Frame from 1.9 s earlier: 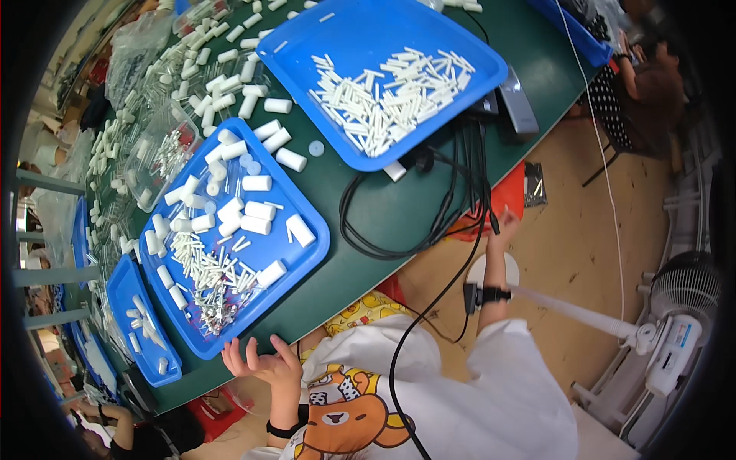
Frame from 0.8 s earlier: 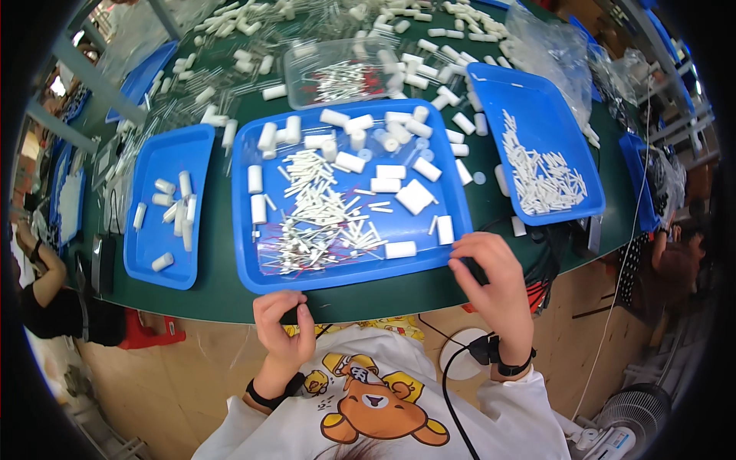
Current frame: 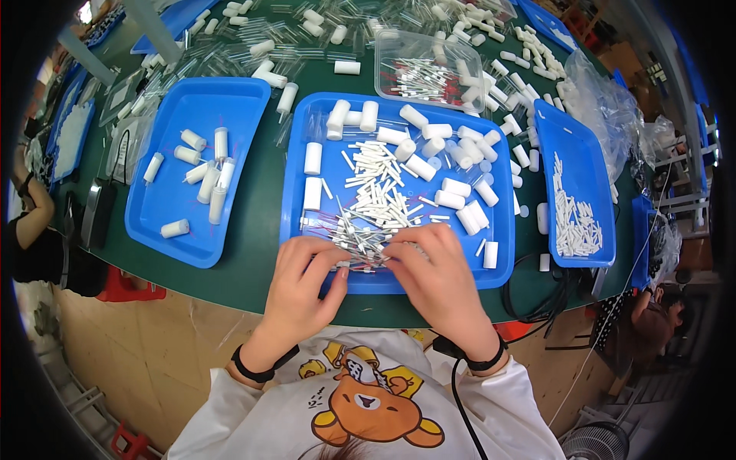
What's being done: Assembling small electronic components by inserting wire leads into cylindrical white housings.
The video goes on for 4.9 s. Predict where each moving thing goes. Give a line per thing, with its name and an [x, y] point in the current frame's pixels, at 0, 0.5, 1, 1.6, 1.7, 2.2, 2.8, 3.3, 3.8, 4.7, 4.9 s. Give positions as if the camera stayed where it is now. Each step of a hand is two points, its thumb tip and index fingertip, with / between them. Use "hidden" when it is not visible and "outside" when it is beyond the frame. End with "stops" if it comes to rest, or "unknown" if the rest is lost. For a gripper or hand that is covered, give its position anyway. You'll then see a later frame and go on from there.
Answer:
thin metal rod component with red wire leads: hidden [497, 265] [508, 267] [518, 282] [517, 282] [499, 285] [474, 293] [467, 289] [440, 294] [486, 278] hidden
thin white sleeve tube: hidden hidden hidden [446, 285] [447, 286] [453, 295] [443, 295] [454, 287] [428, 302] [485, 292] hidden
left hand: [339, 271]/[344, 258] [421, 262]/[428, 252] [409, 258]/[416, 251] [439, 290]/[444, 280] [439, 291]/[445, 282] [449, 302]/[453, 287] [443, 299]/[452, 286] [438, 292]/[443, 279] [406, 282]/[414, 267] [299, 224]/[306, 216] [303, 227]/[309, 216]
right hand: [399, 266]/[397, 253] [489, 273]/[496, 253] [504, 274]/[504, 258] [530, 284]/[513, 265] [531, 283]/[515, 265] [503, 284]/[490, 268] [470, 299]/[472, 280] [467, 297]/[469, 279] [448, 295]/[442, 283] [485, 271]/[479, 258] [500, 255]/[494, 249]

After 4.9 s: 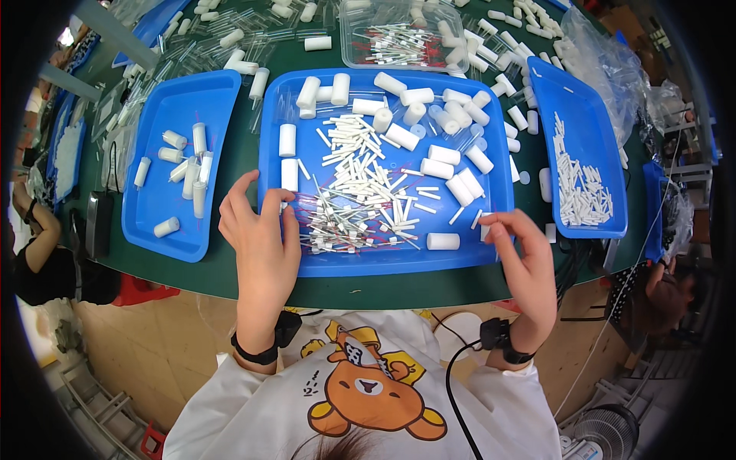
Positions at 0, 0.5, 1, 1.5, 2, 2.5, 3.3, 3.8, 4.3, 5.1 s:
thin metal rod component with red wire leads: hidden hidden hidden hidden [406, 267] [403, 270] [403, 283] [403, 297] [406, 321] [393, 315]
translucent round cap: hidden hidden [434, 233] [395, 270] [381, 262] [383, 262] [381, 279] [390, 295] [394, 321] [380, 315]
left hand: [283, 212]/[288, 200] [282, 225]/[277, 210] [375, 276]/[362, 230] [394, 289]/[394, 251] [377, 285]/[379, 243] [384, 282]/[381, 246] [381, 301]/[377, 263] [389, 317]/[390, 279] [390, 337]/[392, 313] [373, 334]/[375, 305]
right hand: [495, 229]/[489, 222] [488, 152]/[486, 145] [457, 247]/[443, 241] [429, 276]/[406, 262] [415, 289]/[410, 263] [438, 299]/[414, 270] [436, 307]/[412, 278] [421, 314]/[413, 289] [423, 333]/[421, 309] [404, 317]/[398, 318]

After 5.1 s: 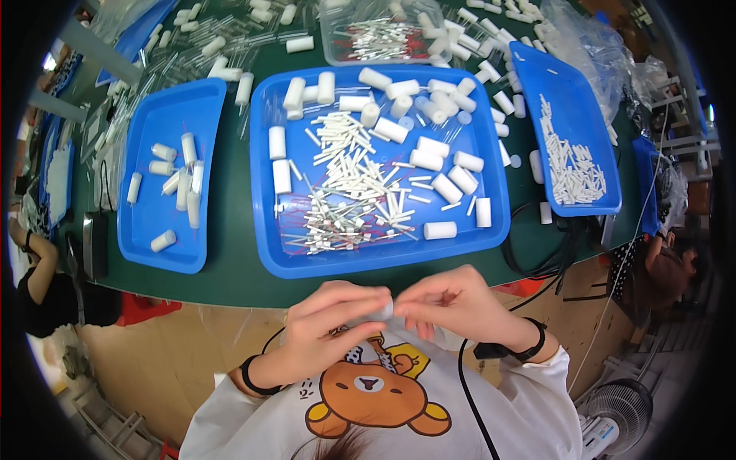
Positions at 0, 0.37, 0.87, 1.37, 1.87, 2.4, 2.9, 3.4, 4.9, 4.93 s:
large clear plastic bag of round caps: [584, 55] [584, 55] [571, 47] [620, 43] [658, 107] hidden [682, 196] [603, 219] [621, 177] [619, 179]
left hand: [379, 330]/[379, 300] [291, 278]/[286, 265] [286, 272]/[263, 257] [291, 268]/[273, 255] [293, 268]/[279, 251] [454, 325]/[461, 275] [527, 301]/[551, 276] [529, 453]/[561, 383] unknown
right hand: [408, 309]/[403, 311] [511, 182]/[521, 169] [587, 83]/[606, 89] [674, 71]/[677, 80] unknown

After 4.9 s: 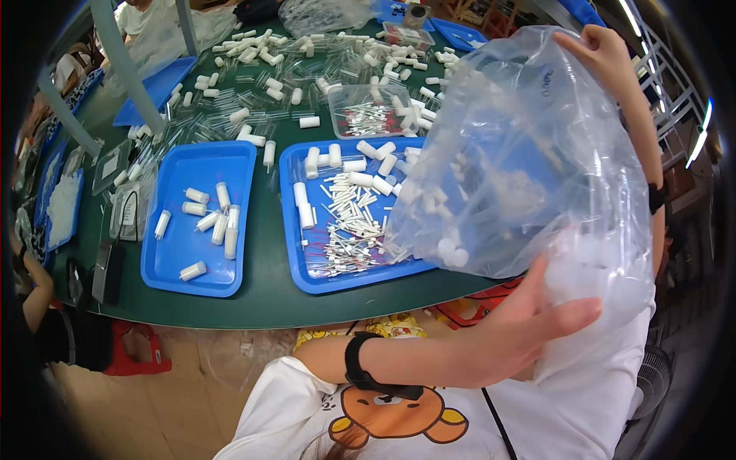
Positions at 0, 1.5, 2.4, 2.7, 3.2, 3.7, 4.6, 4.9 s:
large clear plastic bag of round caps: [529, 172] [447, 176] [474, 179] [503, 173] [499, 178] [505, 169] [514, 156] [517, 154]
left hand: [588, 295]/[573, 244] [390, 231]/[447, 223] [417, 289]/[438, 249] [434, 282]/[444, 260] [518, 301]/[520, 275] [547, 308]/[537, 241] [599, 307]/[591, 229] [599, 312]/[586, 218]
right hand: [561, 37]/[596, 58] [492, 224]/[456, 238] [558, 184]/[533, 162] [576, 149]/[569, 134] [571, 87]/[552, 80] [587, 77]/[550, 65] [597, 41]/[549, 23] [604, 31]/[557, 13]

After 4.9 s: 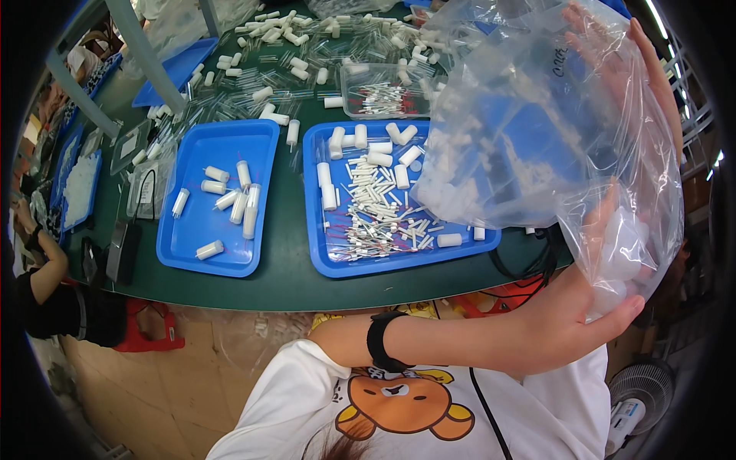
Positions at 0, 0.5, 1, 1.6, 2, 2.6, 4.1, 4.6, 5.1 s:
large clear plastic bag of round caps: [550, 144] [554, 139] [570, 128] [556, 142] [501, 143] [409, 192] [319, 233] [319, 239] [308, 237]
left hand: [621, 320]/[617, 219] [593, 331]/[603, 231] [479, 203]/[496, 205] [396, 176]/[443, 163] [279, 164]/[340, 141] [204, 151]/[267, 121] [229, 234]/[264, 202] [251, 239]/[247, 195] [240, 237]/[237, 195]

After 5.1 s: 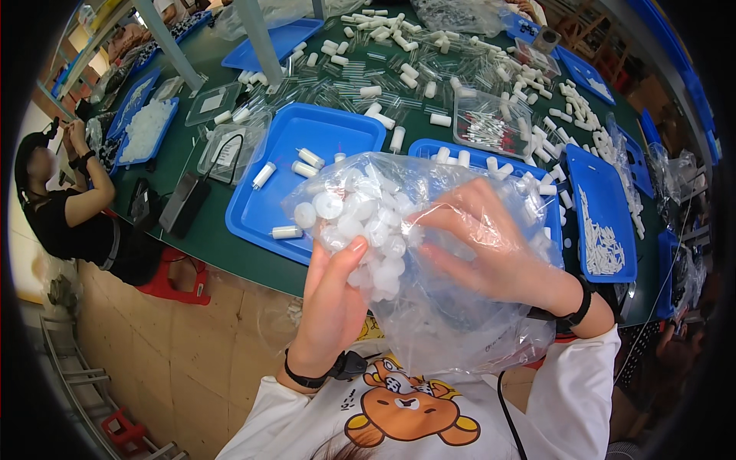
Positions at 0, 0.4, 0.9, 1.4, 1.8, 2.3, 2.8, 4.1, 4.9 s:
thin white sleeve tube: hidden [420, 228] [425, 236] [414, 241] hidden hidden hidden hidden hidden
large clear plastic bag of round caps: [423, 255] [426, 255] [427, 254] [426, 260] [433, 264] [451, 256] [485, 253] [466, 237] [461, 240]
left hand: [359, 239]/[353, 192] [343, 230]/[352, 193] [338, 224]/[353, 187] [322, 213]/[355, 191] [331, 205]/[361, 188] [364, 194]/[388, 167] [476, 144]/[460, 161] [376, 49]/[374, 78] [388, 72]/[399, 78]
right hand: [432, 248]/[422, 224] [470, 230]/[454, 204] [471, 229]/[450, 210] [450, 227]/[436, 222] [436, 224]/[429, 219] [429, 211]/[428, 192] [473, 173]/[432, 178] [581, 163]/[551, 165] [491, 201]/[476, 189]

